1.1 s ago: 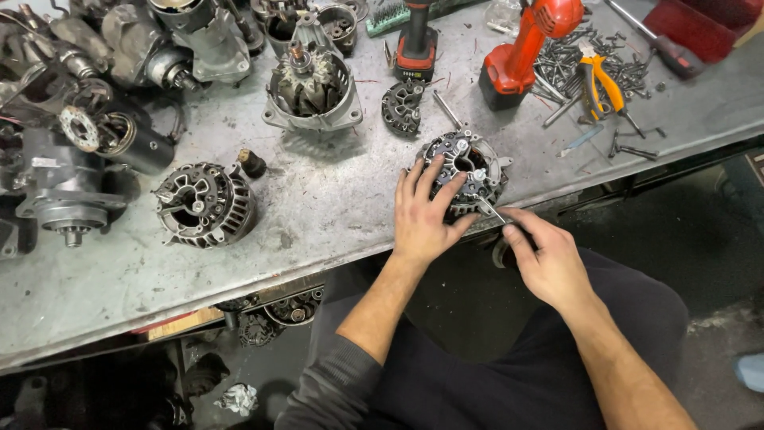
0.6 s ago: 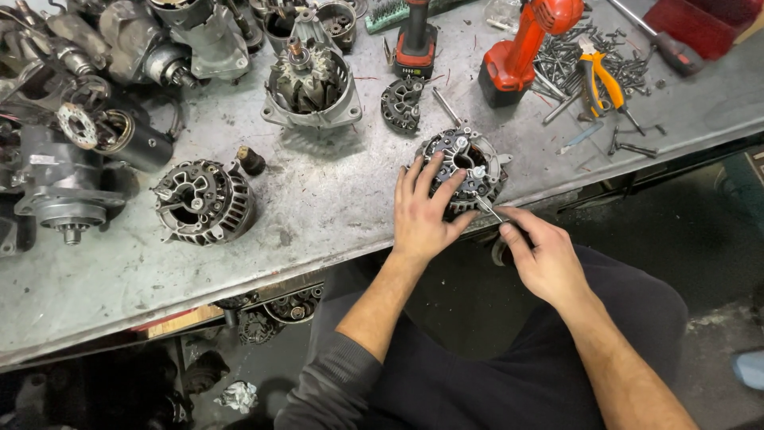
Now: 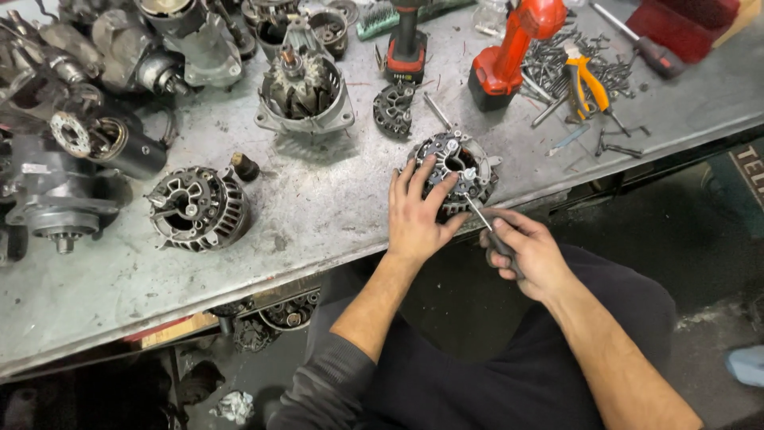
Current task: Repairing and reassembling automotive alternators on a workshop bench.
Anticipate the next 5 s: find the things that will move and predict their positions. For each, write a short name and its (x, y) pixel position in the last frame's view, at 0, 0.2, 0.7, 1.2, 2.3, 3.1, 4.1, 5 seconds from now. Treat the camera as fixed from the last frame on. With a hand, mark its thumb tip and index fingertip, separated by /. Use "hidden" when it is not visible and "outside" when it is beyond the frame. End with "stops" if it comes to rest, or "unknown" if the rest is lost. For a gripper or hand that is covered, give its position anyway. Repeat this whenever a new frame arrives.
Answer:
black-handled screwdriver: (494, 238) (491, 227) (495, 235) (500, 226) (496, 223) (497, 223) (499, 219) (492, 220)
right hand: (497, 222)/(481, 212) (494, 223)/(480, 212) (500, 215)/(485, 212) (497, 223)/(485, 210) (493, 223)/(487, 207) (494, 223)/(490, 207) (499, 215)/(496, 198) (488, 222)/(486, 205)

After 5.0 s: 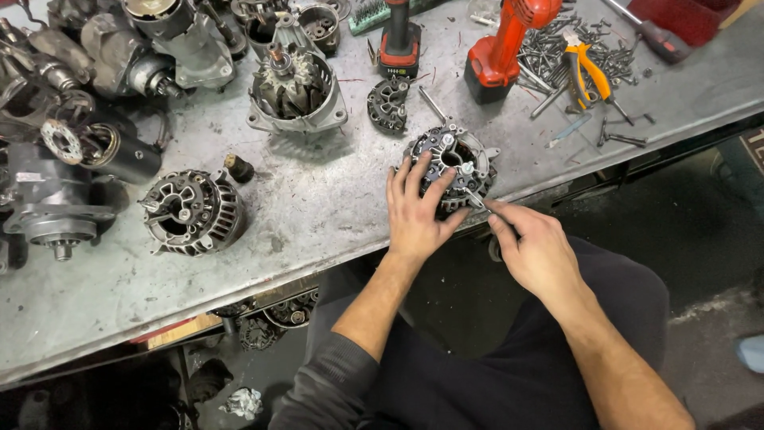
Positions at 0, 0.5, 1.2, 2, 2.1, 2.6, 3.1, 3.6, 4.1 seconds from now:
left hand: (465, 214)/(453, 172) (465, 213)/(453, 171) (465, 212)/(451, 171) (474, 204)/(448, 168) (470, 205)/(442, 167) (453, 221)/(424, 145) (457, 220)/(414, 148) (472, 233)/(443, 156) (444, 206)/(416, 147)

